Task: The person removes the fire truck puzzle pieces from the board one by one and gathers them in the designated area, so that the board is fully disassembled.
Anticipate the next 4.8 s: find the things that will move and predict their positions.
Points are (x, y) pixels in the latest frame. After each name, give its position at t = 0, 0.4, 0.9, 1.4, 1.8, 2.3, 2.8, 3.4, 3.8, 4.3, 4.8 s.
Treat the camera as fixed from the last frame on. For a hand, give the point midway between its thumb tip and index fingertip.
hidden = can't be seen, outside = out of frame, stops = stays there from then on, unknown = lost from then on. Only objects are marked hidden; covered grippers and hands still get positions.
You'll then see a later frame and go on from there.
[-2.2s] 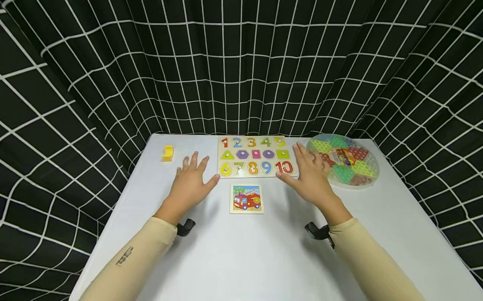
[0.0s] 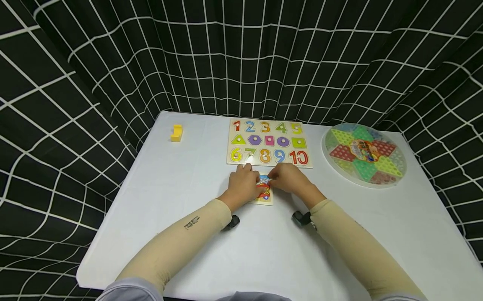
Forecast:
blue sky corner puzzle piece: (264, 180) (265, 179) (283, 179) (319, 182) stops
blue and green edge puzzle piece: (257, 180) (257, 180) (257, 180) (257, 180) (257, 180) (257, 180) (256, 177) (300, 181) stops
left hand: (266, 188) (266, 188) (266, 187) (265, 187) (257, 185) (253, 184) (254, 184) (254, 185) (253, 186) (250, 189) (250, 189)
right hand: (273, 181) (274, 181) (293, 180) (328, 184) (305, 180) (266, 180) (269, 177) (313, 183) (308, 181) (261, 179) (255, 176)

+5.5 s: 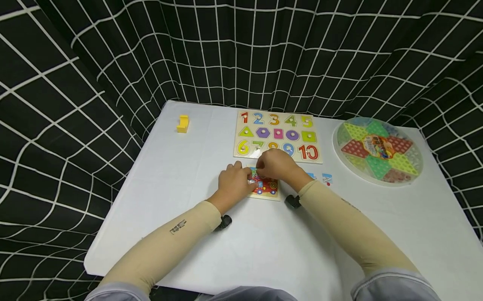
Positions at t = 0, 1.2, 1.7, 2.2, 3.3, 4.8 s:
green tree corner puzzle piece: (254, 172) (289, 173) hidden hidden (288, 173) (288, 173)
red puzzle piece with yellow hose: (272, 185) (272, 185) (273, 184) (273, 184) (329, 195) hidden
left hand: (257, 184) (263, 181) (272, 187) (272, 188) (272, 187) (259, 186)
right hand: (262, 171) (299, 172) (283, 183) (282, 185) (338, 196) (270, 181)

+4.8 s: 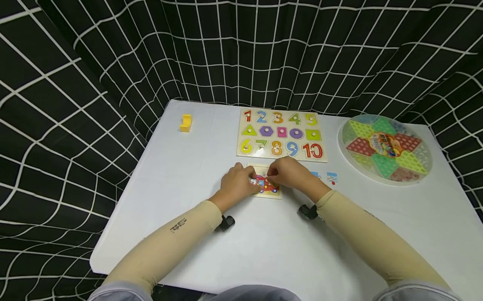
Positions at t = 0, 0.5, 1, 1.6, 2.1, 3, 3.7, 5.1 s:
red and blue center puzzle piece: (266, 181) (277, 180) (315, 194) stops
truck face puzzle piece: (256, 181) (256, 181) (256, 181) (256, 181) (254, 181) (294, 184) hidden (296, 190)
rear wheel corner puzzle piece: (275, 191) (275, 191) (275, 191) (275, 191) (275, 191) (275, 191) (273, 190) (335, 212)
left hand: (262, 185) (262, 185) (263, 184) (259, 187) (258, 189) (258, 189) (270, 191) (271, 193)
right hand: (273, 180) (289, 179) (327, 193) (299, 186) (266, 182) (306, 187) (286, 192) (345, 217)

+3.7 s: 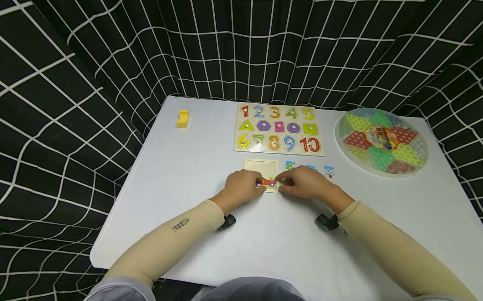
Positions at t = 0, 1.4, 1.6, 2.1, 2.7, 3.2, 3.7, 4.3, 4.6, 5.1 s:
rear wheel corner puzzle piece: (271, 184) (332, 205) (331, 205) hidden hidden hidden hidden (330, 204) hidden hidden
front wheel edge puzzle piece: (260, 185) (260, 185) (260, 185) (260, 185) (260, 183) (280, 186) (311, 203) (311, 204) (311, 204) hidden
left hand: (268, 185) (268, 187) (265, 184) (255, 183) (255, 183) (255, 183) (255, 183) (256, 183) (255, 182) (252, 178)
right hand: (283, 186) (341, 209) (339, 206) (283, 187) (273, 186) (295, 188) (326, 207) (315, 194) (277, 187) (261, 182)

